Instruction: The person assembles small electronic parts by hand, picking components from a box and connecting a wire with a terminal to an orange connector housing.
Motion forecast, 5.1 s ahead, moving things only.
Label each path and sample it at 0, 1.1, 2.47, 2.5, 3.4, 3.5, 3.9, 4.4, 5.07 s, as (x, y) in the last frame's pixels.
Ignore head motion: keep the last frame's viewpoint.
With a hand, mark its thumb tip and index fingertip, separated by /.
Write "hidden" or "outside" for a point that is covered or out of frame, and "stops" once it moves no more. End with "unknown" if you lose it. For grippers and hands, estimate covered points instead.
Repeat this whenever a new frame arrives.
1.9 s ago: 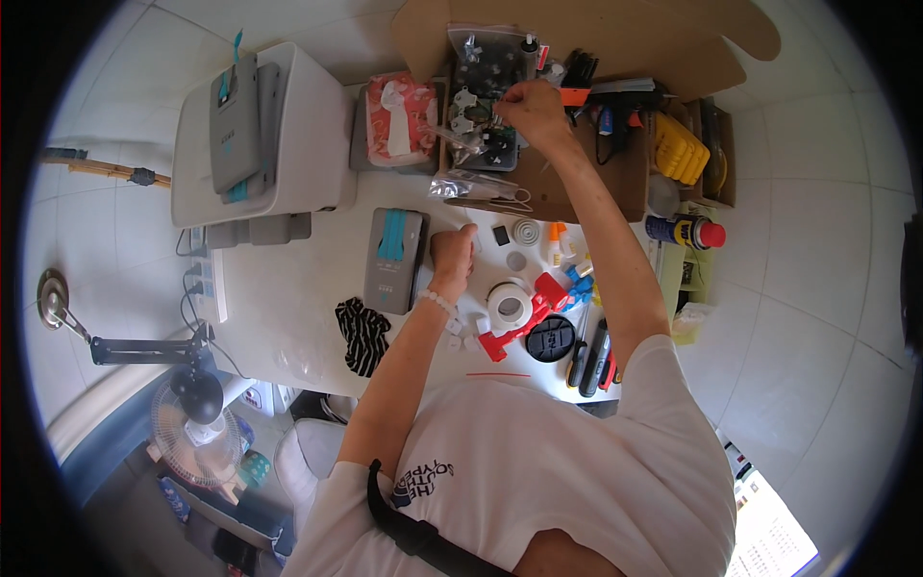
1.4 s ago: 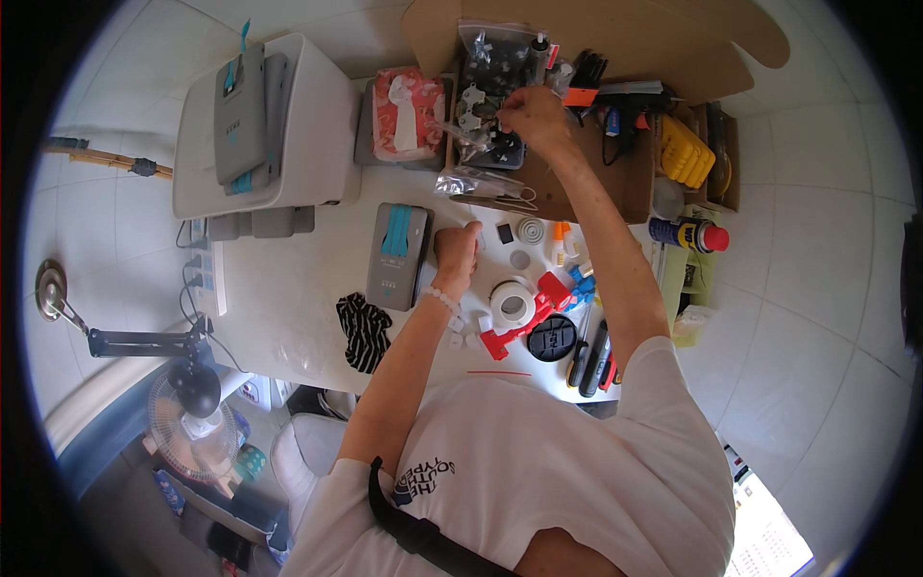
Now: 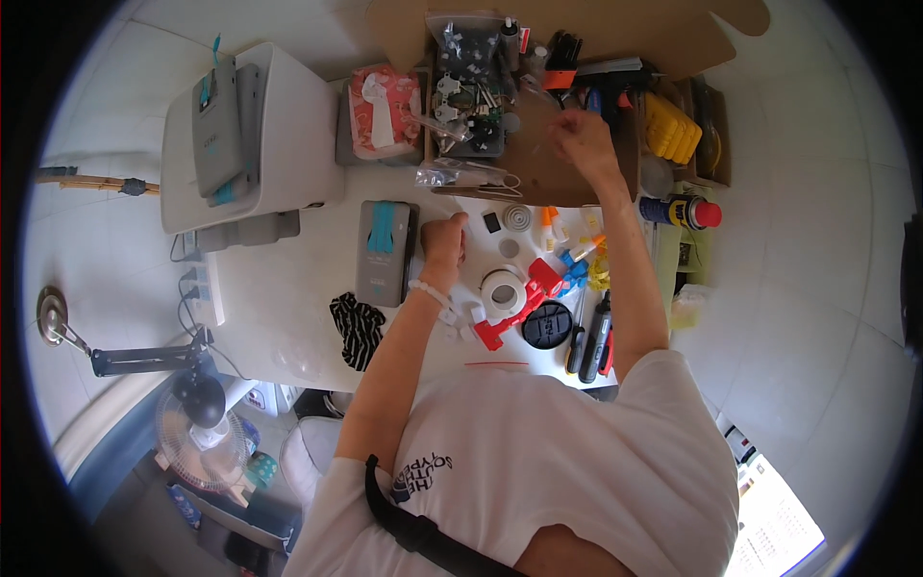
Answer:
small round silver-lidded jar: (516, 218) hidden (513, 211) (512, 209) (565, 141) (546, 127) (543, 120) (539, 113) (533, 108)
left hand: (466, 213)/(460, 234) (459, 223)/(460, 247) (463, 224)/(453, 241) (462, 222)/(453, 240) (462, 223)/(453, 249) stops
right hand: (553, 128)/(550, 130) (509, 239)/(510, 232) (527, 216)/(519, 200) (528, 216)/(518, 199) (562, 156)/(567, 128) (554, 142)/(555, 120) (536, 136)/(547, 110) (534, 127)/(548, 117) (529, 119)/(541, 101)

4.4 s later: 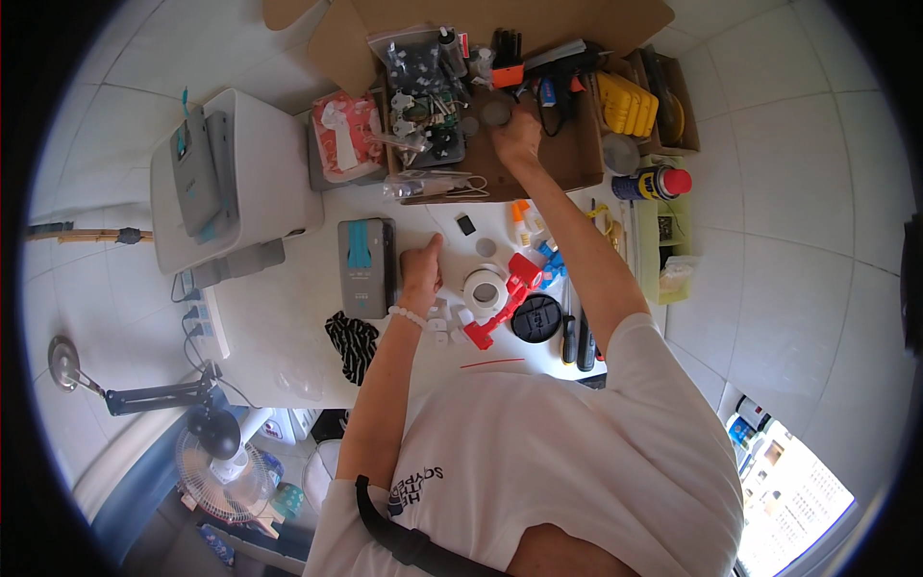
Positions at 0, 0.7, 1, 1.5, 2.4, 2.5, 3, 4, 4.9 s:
small gray round container: (486, 247) (486, 247) (486, 247) (486, 247) (479, 171) (478, 163) (475, 124) (471, 141) hidden
right hand: (494, 127)/(507, 115) (488, 120)/(497, 101) (493, 120)/(499, 108) (503, 119)/(503, 108) (489, 246)/(484, 242) (490, 247)/(485, 242) (488, 135)/(491, 128) (473, 129)/(479, 128) (482, 109)/(491, 94)

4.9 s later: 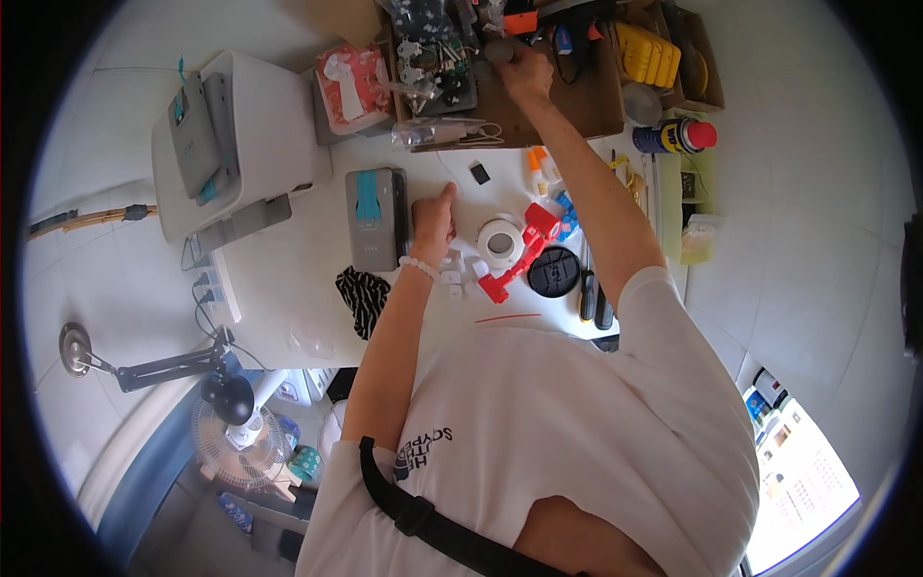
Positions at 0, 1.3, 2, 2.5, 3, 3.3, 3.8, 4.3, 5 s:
small black rectangular piece: (479, 173) (479, 173) (483, 182) (502, 66) (489, 86) hidden hidden hidden hidden
right hand: (497, 59)/(505, 44) (528, 175)/(545, 160) (497, 180)/(490, 176) (507, 73)/(506, 63) (487, 73)/(491, 72) (486, 73)/(490, 74) (502, 79)/(499, 78) (478, 68)/(480, 59) (456, 61)/(458, 50)

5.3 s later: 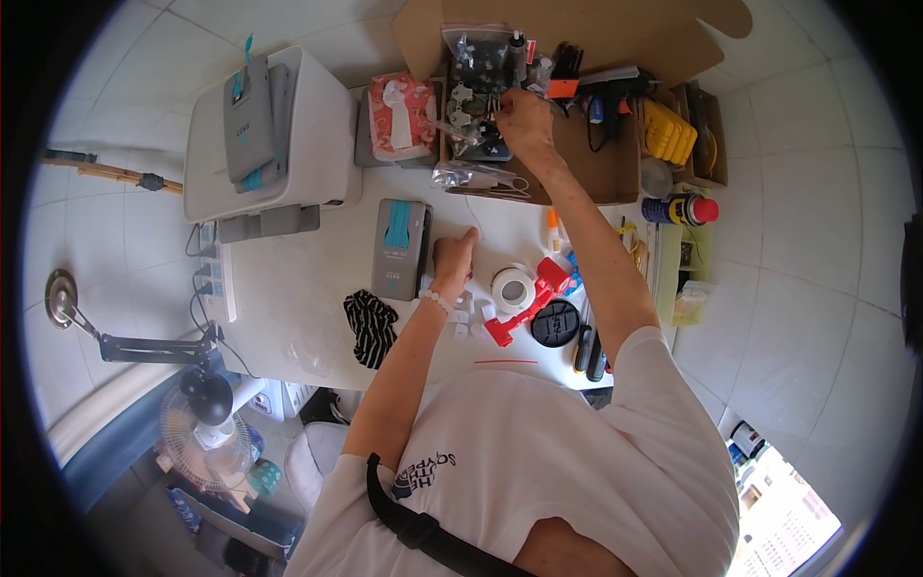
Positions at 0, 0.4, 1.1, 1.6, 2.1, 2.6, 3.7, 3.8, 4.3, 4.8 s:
small white bottle with orange cap: (563, 221) (563, 221) (563, 221) (565, 222) (567, 223) (563, 134) (526, 138) (522, 141) (534, 146) hidden
right hand: (502, 111)/(502, 99) (509, 113)/(506, 104) (579, 221)/(579, 217) (553, 224)/(559, 215) (572, 229)/(572, 215) (568, 138)/(566, 129) (532, 149)/(525, 139) (527, 148)/(522, 138) (542, 153)/(539, 146) (620, 171)/(616, 167)

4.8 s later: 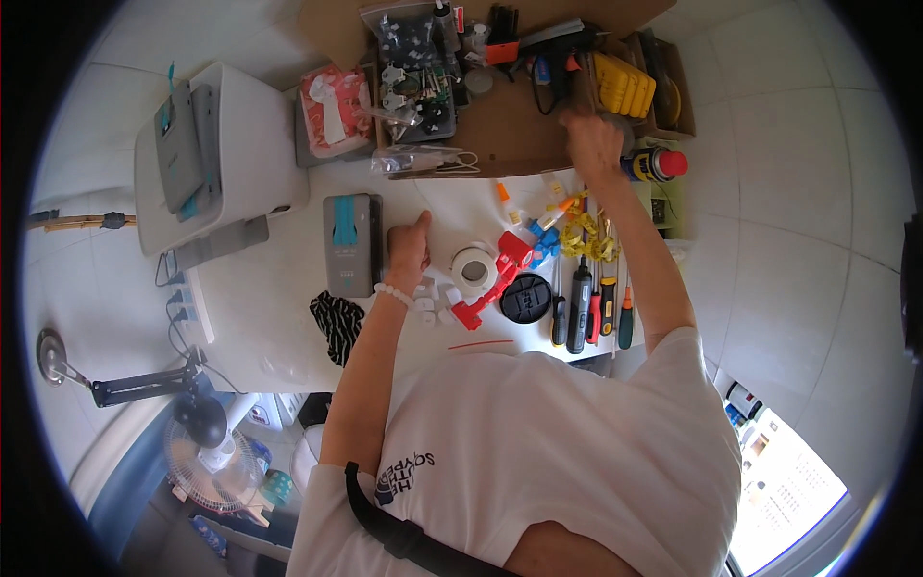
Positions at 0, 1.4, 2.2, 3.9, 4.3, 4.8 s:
small white bottle with orange cap: (557, 212) hidden (550, 219) (563, 124) (573, 120) (573, 120)
small white bottle with orange cap: (506, 203) (506, 203) (506, 203) (506, 203) (506, 192) (558, 166)
right hand: (577, 131)/(572, 127) (542, 227)/(542, 218) (572, 218)/(562, 207) (568, 141)/(565, 134) (504, 199)/(516, 195) (565, 171)/(563, 161)

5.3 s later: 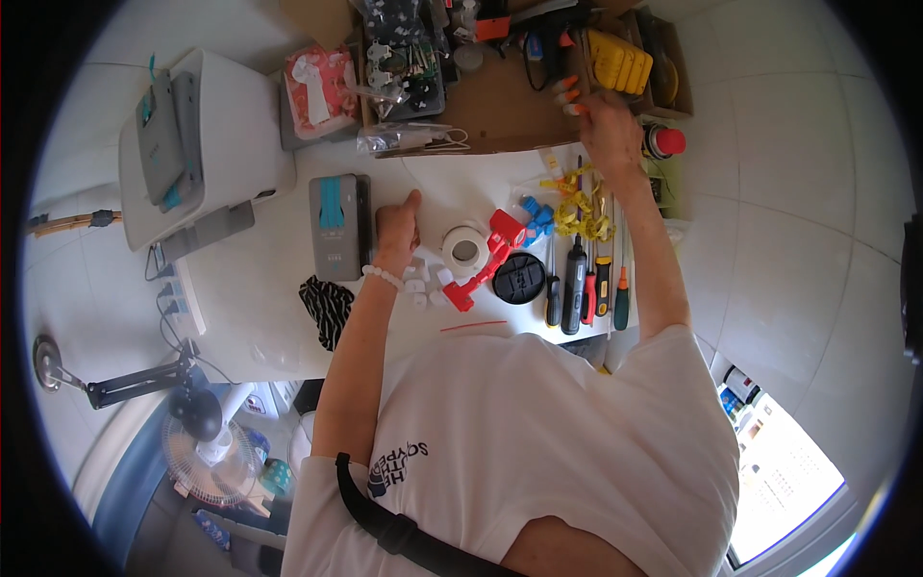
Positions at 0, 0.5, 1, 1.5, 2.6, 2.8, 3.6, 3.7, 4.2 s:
small white bottle with orange cap: (554, 169) (554, 169) (554, 169) (554, 169) (579, 150) (587, 133) (568, 122) stops
right hand: (587, 112)/(584, 103) (583, 111)/(579, 99) (589, 114)/(589, 103) (583, 191)/(579, 185) (585, 141)/(569, 128) (592, 126)/(584, 119) (581, 119)/(579, 108) stops

